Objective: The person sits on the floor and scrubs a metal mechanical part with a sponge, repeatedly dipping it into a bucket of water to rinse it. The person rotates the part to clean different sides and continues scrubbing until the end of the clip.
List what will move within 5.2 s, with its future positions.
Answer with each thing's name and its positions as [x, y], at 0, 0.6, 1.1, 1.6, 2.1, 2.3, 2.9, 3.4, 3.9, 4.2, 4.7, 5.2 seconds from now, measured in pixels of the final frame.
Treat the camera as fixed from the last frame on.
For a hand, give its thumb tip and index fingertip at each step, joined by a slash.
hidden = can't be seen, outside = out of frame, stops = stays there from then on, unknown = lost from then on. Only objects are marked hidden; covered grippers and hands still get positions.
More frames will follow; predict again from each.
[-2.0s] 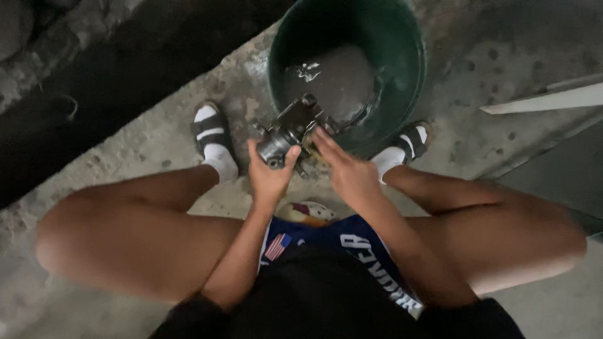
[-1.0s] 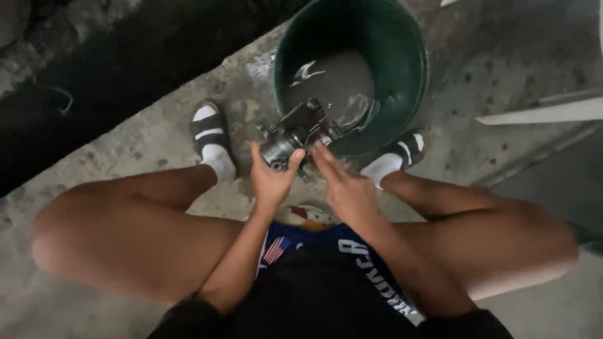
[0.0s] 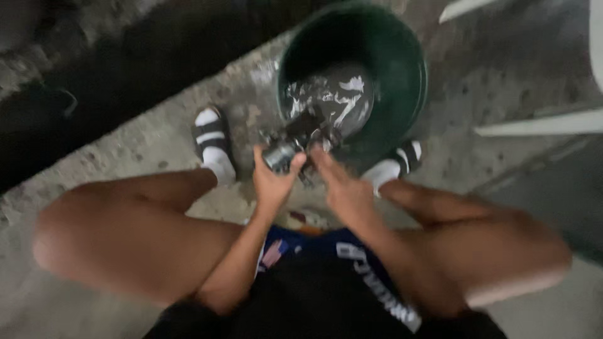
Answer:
thin dark scouring sponge: [315, 158] [314, 162] [313, 162] [312, 156] [313, 158] [333, 161] [311, 151] [314, 155] [311, 147] [315, 154] [312, 146] [320, 158]
right hand: [331, 175]/[314, 147] [333, 178]/[316, 152] [332, 183]/[318, 152] [332, 179]/[308, 150] [333, 184]/[311, 155] [339, 178]/[330, 157] [329, 177]/[309, 151] [336, 180]/[310, 155] [332, 178]/[308, 149] [333, 179]/[308, 147] [333, 178]/[310, 145] [334, 176]/[315, 147]

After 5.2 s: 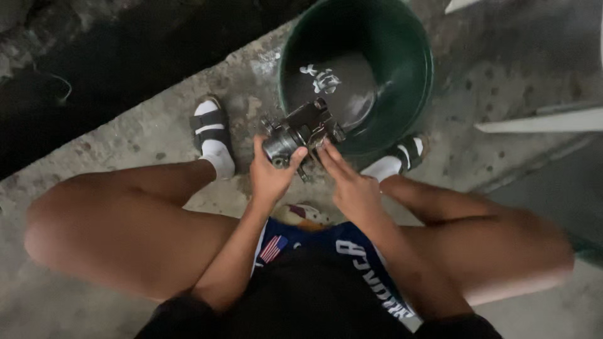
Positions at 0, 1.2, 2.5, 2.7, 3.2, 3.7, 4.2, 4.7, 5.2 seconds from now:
thin dark scouring sponge: [321, 152] [317, 143] [319, 144] [317, 151] [319, 144] [315, 143] [320, 146] [315, 135] [324, 150]

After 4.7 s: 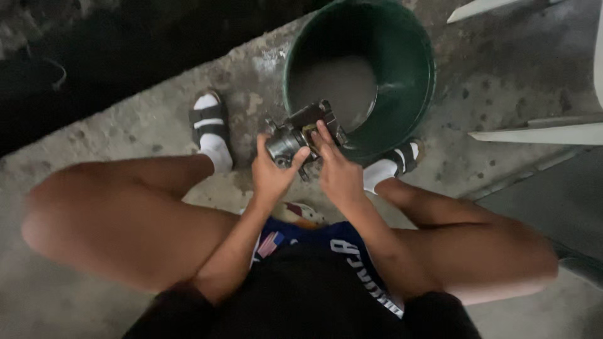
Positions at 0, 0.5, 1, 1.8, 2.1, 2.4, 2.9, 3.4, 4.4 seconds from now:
thin dark scouring sponge: [316, 135] [324, 150] [315, 134] [338, 141] [352, 146] [318, 147] [315, 139] [320, 155] [317, 145]
right hand: [330, 164]/[320, 138] [333, 166]/[321, 139] [333, 164]/[321, 145] [353, 163]/[347, 141] [360, 165]/[358, 138] [334, 173]/[322, 144] [330, 165]/[321, 138] [332, 168]/[321, 140] [331, 168]/[316, 140]

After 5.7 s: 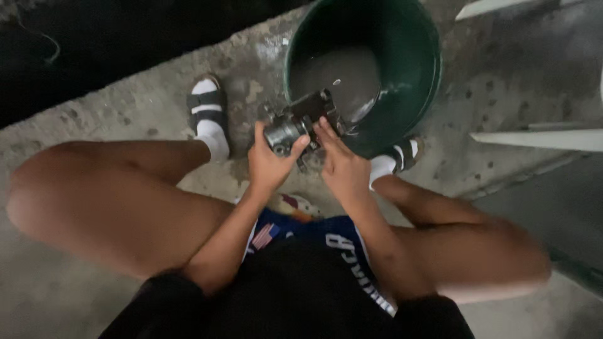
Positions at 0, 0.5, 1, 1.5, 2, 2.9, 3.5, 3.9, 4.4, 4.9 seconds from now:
dark metal mechanical part: [301, 123] [304, 124] [303, 124] [303, 127] [304, 127] [315, 137] [309, 121] [310, 119] [309, 122] [306, 123]
thin dark scouring sponge: [319, 131] [323, 147] [319, 131] [355, 146] [378, 130] [345, 93] [359, 127] [353, 111] [327, 136] [324, 136]
left hand: [307, 139]/[275, 125] [309, 139]/[276, 123] [308, 140]/[275, 124] [305, 143]/[275, 129] [308, 143]/[276, 128] [321, 154]/[287, 137] [317, 136]/[279, 122] [316, 133]/[279, 119] [314, 137]/[279, 122] [311, 138]/[276, 123]
right hand: [334, 163]/[323, 131] [331, 160]/[320, 133] [331, 155]/[321, 128] [365, 157]/[363, 141] [373, 126]/[378, 118] [329, 101]/[328, 92] [363, 128]/[351, 116] [365, 131]/[358, 110] [337, 163]/[320, 134] [334, 163]/[317, 133]

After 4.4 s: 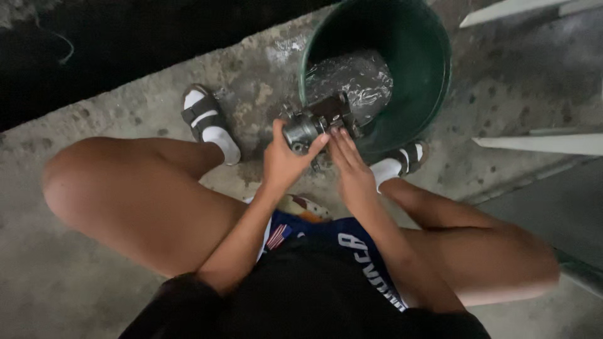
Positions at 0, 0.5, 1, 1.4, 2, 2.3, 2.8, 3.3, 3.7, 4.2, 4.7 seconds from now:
thin dark scouring sponge: [337, 137] [334, 138] [331, 132] [329, 128] [335, 144] [334, 145] [331, 130] [334, 147] [335, 146] [329, 130] [335, 156]
right hand: [347, 164]/[331, 135] [343, 165]/[328, 135] [341, 164]/[326, 132] [339, 163]/[326, 130] [339, 163]/[328, 130] [342, 162]/[326, 132] [340, 167]/[325, 136] [340, 166]/[325, 135] [340, 166]/[325, 136] [340, 163]/[326, 134] [344, 182]/[332, 152]

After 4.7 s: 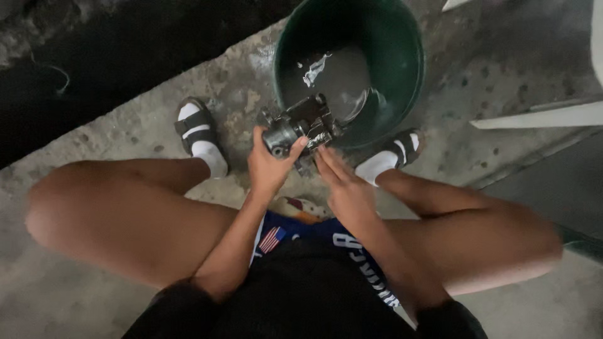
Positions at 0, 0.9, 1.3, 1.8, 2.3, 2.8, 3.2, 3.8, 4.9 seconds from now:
thin dark scouring sponge: [323, 155] [318, 140] [315, 131] [362, 142] [343, 105] [356, 128] [326, 143] [324, 142] [350, 133]
left hand: [306, 140]/[273, 133] [306, 145]/[273, 136] [306, 141]/[275, 133] [301, 128]/[276, 113] [294, 114]/[274, 100] [290, 104]/[277, 90] [299, 109]/[287, 90] [298, 108]/[288, 93] [302, 113]/[291, 97]
right hand: [336, 180]/[320, 152] [329, 169]/[312, 140] [328, 166]/[310, 133] [374, 156]/[370, 138] [350, 114]/[347, 100] [359, 138]/[358, 121] [349, 167]/[326, 143] [343, 171]/[326, 150] [365, 160]/[348, 130]

